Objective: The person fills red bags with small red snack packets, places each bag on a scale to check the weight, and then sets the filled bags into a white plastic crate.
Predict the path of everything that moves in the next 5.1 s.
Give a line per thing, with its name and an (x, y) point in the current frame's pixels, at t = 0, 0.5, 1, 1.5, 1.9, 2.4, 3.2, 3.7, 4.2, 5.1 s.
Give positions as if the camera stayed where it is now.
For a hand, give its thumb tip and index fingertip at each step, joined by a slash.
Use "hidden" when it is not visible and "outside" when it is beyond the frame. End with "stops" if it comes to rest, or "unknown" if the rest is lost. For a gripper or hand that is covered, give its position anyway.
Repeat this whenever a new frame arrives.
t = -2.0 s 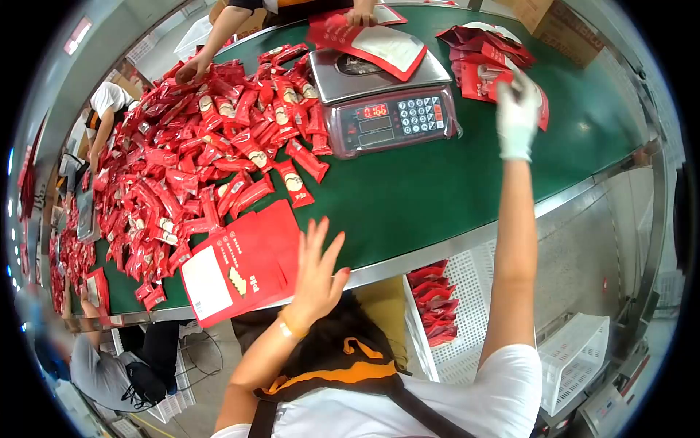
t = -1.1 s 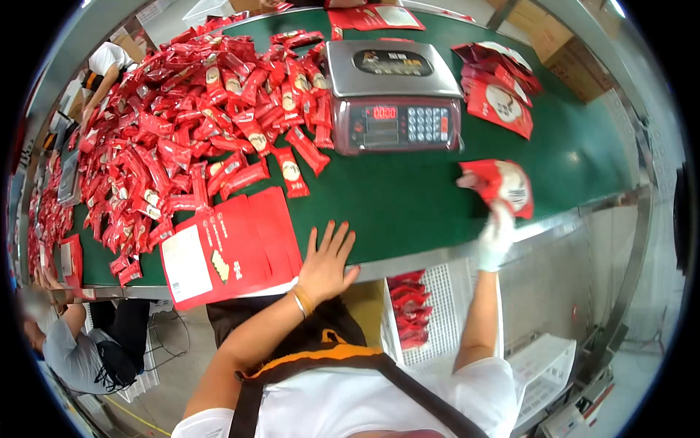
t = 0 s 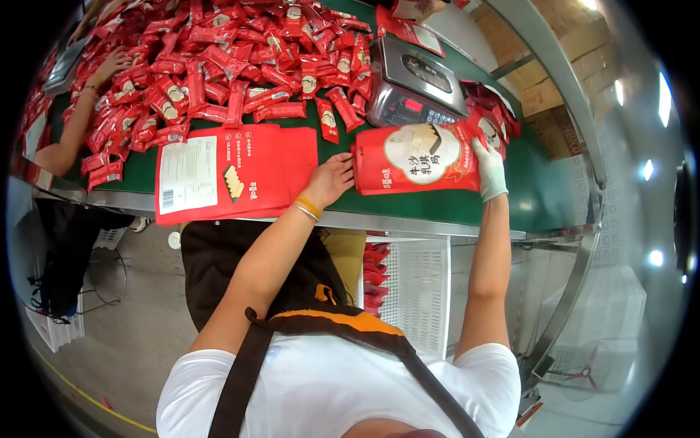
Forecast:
red snack bag: (418, 158) (479, 176) (508, 180) (468, 202) (480, 180) (312, 179) (143, 190) (207, 178) (217, 177) (270, 175)
small red snack packets: hidden (367, 168) (370, 166) (370, 166) (370, 166) (368, 161) (366, 155) (361, 158) (326, 115) hidden
left hand: (345, 159)/(352, 152) (363, 165)/(368, 157) (376, 207)/(381, 180) (358, 210)/(366, 185) (300, 203)/(304, 187) (244, 194)/(247, 151) (148, 163)/(151, 141) (264, 170)/(259, 156) (275, 162)/(270, 152) (301, 139)/(296, 123)
right hand: (475, 136)/(467, 139) (522, 155)/(517, 161) (540, 204)/(532, 201) (488, 228)/(483, 233) (492, 222)/(495, 216) (383, 180)/(371, 164) (358, 169)/(364, 150) (357, 171)/(365, 152) (323, 127)/(334, 111) (267, 199)/(255, 186)

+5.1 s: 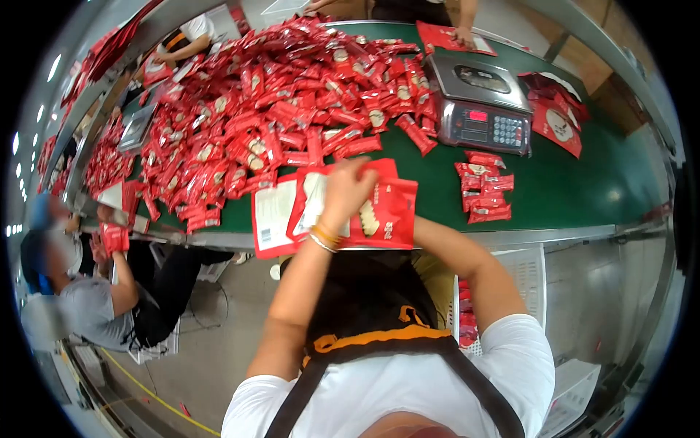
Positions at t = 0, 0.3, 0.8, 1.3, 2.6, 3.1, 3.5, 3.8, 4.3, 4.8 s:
small red snack packets: (416, 135) (416, 135) (416, 135) (416, 135) (426, 216) hidden hidden hidden hidden hidden
left hand: (376, 173)/(370, 159) (344, 175)/(344, 172) (324, 187)/(321, 162) (330, 185)/(324, 161) (331, 183)/(324, 166) (332, 183)/(324, 165) (339, 187)/(331, 164) (347, 192)/(343, 167) stops
right hand: (357, 229)/(344, 219) (358, 228)/(346, 217) (354, 221)/(342, 212) (405, 160)/(406, 154) (433, 219)/(429, 211) (393, 207)/(386, 193) (360, 216)/(351, 206) (358, 217)/(349, 210) (497, 221)/(499, 201) (493, 205)/(493, 188)

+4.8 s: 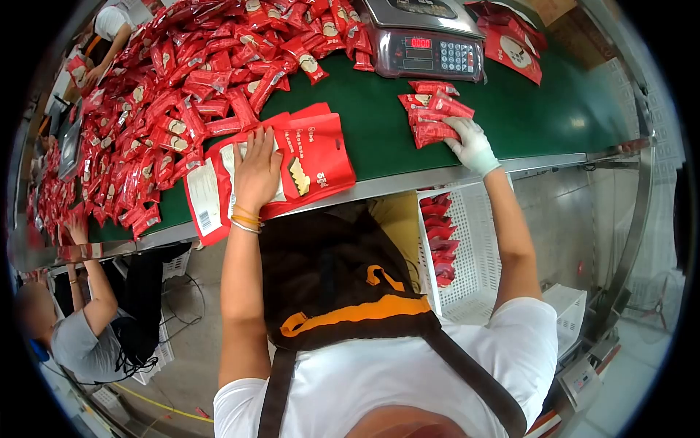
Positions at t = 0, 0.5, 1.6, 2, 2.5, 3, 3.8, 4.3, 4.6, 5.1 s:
red snack bag: (289, 166) (284, 168) (271, 170) (265, 172) (267, 171) (275, 168) (278, 165) (281, 102) (426, 7) (423, 11)
small red snack packets: (306, 61) (306, 61) (306, 61) (309, 58) (384, 108) hidden hidden hidden hidden hidden
left hand: (278, 150)/(268, 126) (273, 149)/(262, 126) (275, 155)/(261, 129) (276, 154)/(260, 130) (275, 153)/(260, 129) (277, 152)/(260, 129) (301, 121)/(298, 117) (290, 99)/(281, 80) (311, 176)/(300, 157) (322, 181)/(306, 160)
right hand: (450, 138)/(448, 120) (437, 154)/(429, 124) (290, 145)/(278, 139) (303, 62)/(310, 46) (374, 114)/(374, 99) (299, 157)/(288, 152) (299, 160)/(291, 148) (330, 97)/(326, 90) (446, 17)/(441, 21) (384, 142)/(385, 147)

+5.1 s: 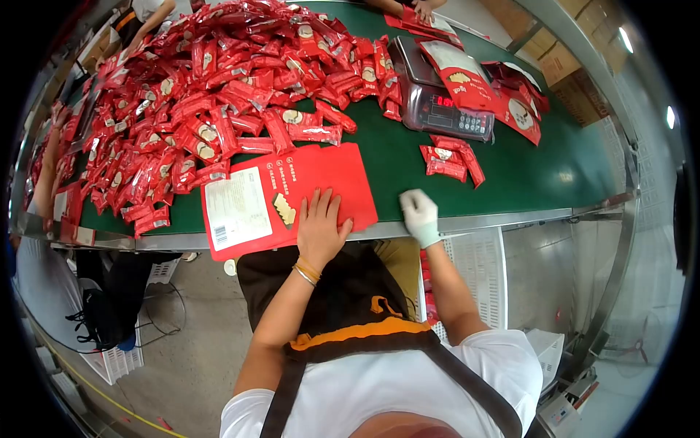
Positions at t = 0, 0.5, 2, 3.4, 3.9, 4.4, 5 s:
red snack bag: (459, 77) (459, 77) (433, 320) hidden hidden hidden hidden
small red snack packets: hidden hidden hidden hidden (358, 131) (360, 124) (320, 186)
left hand: (348, 216)/(336, 194) (346, 216)/(336, 196) (328, 211)/(315, 184) (343, 226)/(329, 196) (319, 223)/(314, 204) (317, 194)/(310, 184) (298, 192)/(295, 197)
right hand: (406, 189)/(405, 193) (451, 145)/(428, 150) (428, 291)/(424, 293) (340, 151)/(342, 125) (348, 211)/(342, 194) (360, 109)/(371, 91) (348, 202)/(336, 180)

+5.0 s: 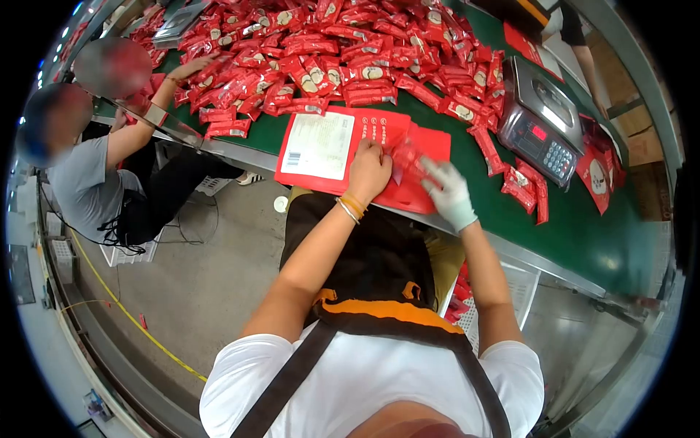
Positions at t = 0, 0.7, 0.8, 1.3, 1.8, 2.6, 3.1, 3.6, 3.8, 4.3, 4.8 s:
red snack bag: (341, 148) (382, 161) (385, 163) (375, 160) stops
small red snack packets: (520, 188) (520, 188) (520, 188) (520, 188) (520, 188) (520, 188) (520, 188) (516, 174) (516, 178) hidden hidden
left hand: (385, 154)/(380, 157) (404, 135)/(403, 127) (400, 137)/(396, 135) (381, 136)/(380, 108) (382, 135)/(381, 109) (385, 134)/(378, 107) (392, 143)/(392, 116) (389, 138)/(385, 113) (387, 135)/(382, 110) (388, 138)/(386, 111) (389, 140)/(389, 114)
right hand: (427, 182)/(424, 158) (394, 161)/(390, 145) (395, 161)/(391, 146) (390, 168)/(386, 158) (475, 134)/(475, 114) (445, 181)/(440, 155) (468, 170)/(464, 152) (526, 184)/(531, 162) (523, 192)/(524, 166) (424, 165)/(418, 143) (410, 170)/(400, 152)

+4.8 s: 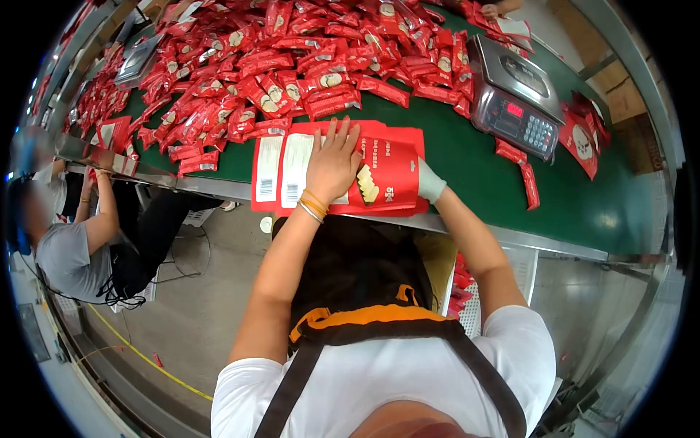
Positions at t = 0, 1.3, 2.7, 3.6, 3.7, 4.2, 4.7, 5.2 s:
red snack bag: (350, 170) (343, 174) (340, 157) (530, 86) (529, 87) (529, 87) (568, 110) (503, 338)
left hand: (357, 149)/(353, 122) (355, 148)/(351, 124) (371, 128)/(372, 124) (395, 199)/(385, 170) (396, 199)/(386, 170) (393, 198)/(384, 171) (392, 195)/(384, 171) (395, 195)/(392, 173)
right hand: (384, 175)/(372, 158) (391, 167)/(387, 152) (386, 153)/(383, 134) (568, 117)/(541, 107) (538, 145)/(513, 141) (472, 170)/(467, 178) (569, 126)/(572, 118) (512, 342)/(510, 347)

